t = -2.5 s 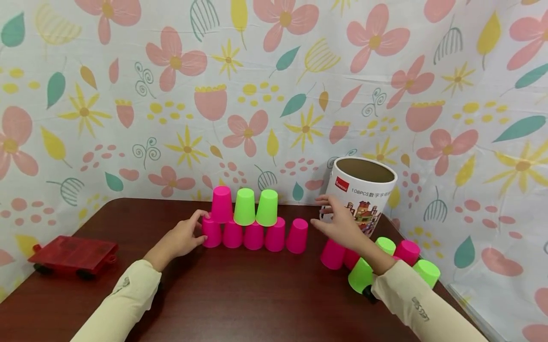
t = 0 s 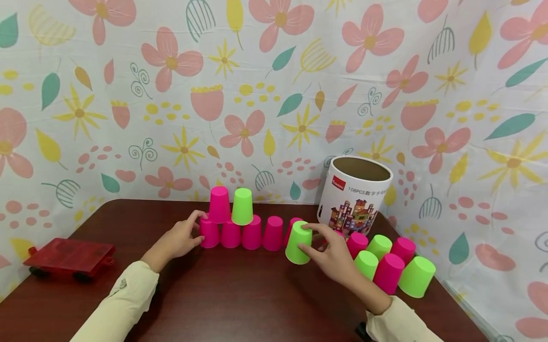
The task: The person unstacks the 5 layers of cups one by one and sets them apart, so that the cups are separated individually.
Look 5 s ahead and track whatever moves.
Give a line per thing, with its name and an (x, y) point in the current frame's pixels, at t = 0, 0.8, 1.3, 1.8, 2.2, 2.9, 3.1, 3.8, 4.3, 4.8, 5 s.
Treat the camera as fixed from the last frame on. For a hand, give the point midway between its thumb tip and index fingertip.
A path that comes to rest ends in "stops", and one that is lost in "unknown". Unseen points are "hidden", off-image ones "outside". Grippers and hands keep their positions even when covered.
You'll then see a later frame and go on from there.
green plastic cup: (299, 242) (330, 267) (334, 268) (337, 268) (336, 269) (338, 263) stops
right hand: (309, 237) (339, 262) (342, 265) (347, 263) (348, 261) (342, 254) (330, 250) (287, 223) (262, 205) (252, 197) (249, 197)

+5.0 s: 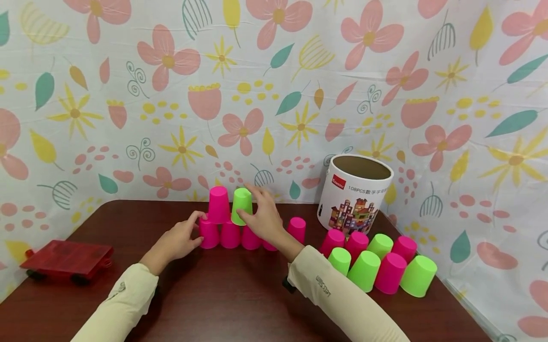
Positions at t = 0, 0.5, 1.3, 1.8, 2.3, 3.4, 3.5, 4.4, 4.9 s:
green plastic cup: (242, 206) (242, 207) (253, 219) (278, 248) (308, 270) (344, 296) (345, 297) (349, 298) (349, 298)
right hand: (248, 197) (246, 202) (262, 213) (287, 244) (318, 267) (351, 289) (353, 289) (362, 280) (337, 256)

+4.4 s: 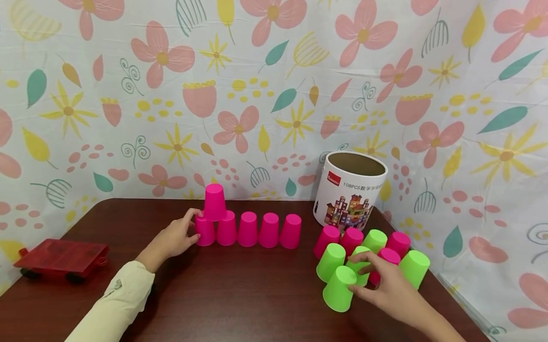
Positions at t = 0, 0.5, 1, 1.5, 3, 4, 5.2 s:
pink plastic cup: (215, 202) (215, 202) (215, 202) (215, 202) (218, 206) (246, 257) (348, 300)
right hand: (356, 275) (331, 252) (288, 227) (251, 207) (226, 198) (255, 249) (359, 290)

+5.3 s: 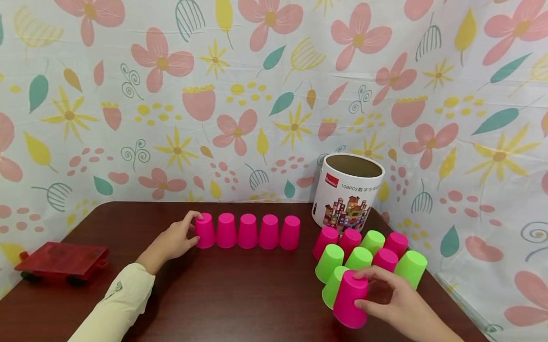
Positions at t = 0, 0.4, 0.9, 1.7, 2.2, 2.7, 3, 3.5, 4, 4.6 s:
pink plastic cup: (351, 299) (374, 298) (371, 296) stops
right hand: (364, 289) (386, 285) (384, 288) (383, 283) (370, 260) (330, 232) (311, 220) (305, 219) (303, 224) (298, 223)

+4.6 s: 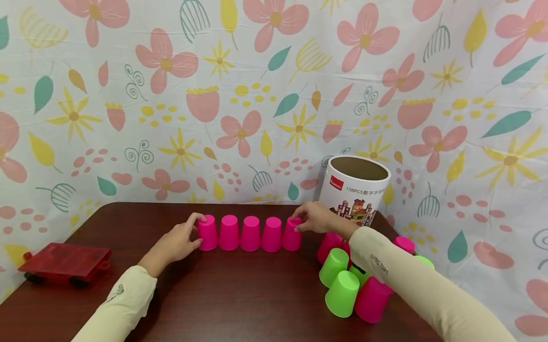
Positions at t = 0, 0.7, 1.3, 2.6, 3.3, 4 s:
pink plastic cup: (292, 234) (301, 223) (333, 237) (425, 273) (416, 291) (404, 296)
right hand: (302, 226) (312, 214) (344, 228) (445, 265) (429, 279) (416, 283)

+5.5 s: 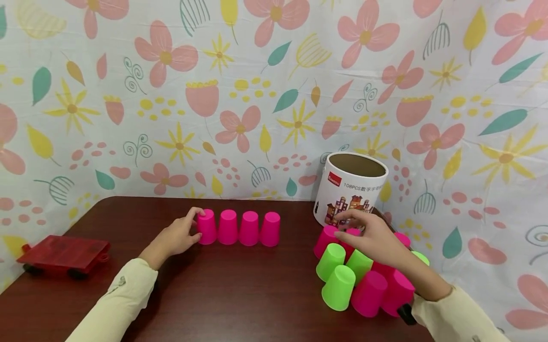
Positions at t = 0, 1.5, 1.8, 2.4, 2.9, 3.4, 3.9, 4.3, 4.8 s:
pink plastic cup: (271, 229) (270, 229) (270, 229) (270, 229) (277, 217) (308, 214) (364, 233) (408, 252) (449, 274)
right hand: (343, 228) (281, 220) (280, 221) (281, 222) (289, 209) (324, 207) (386, 226) (432, 245) (476, 266)

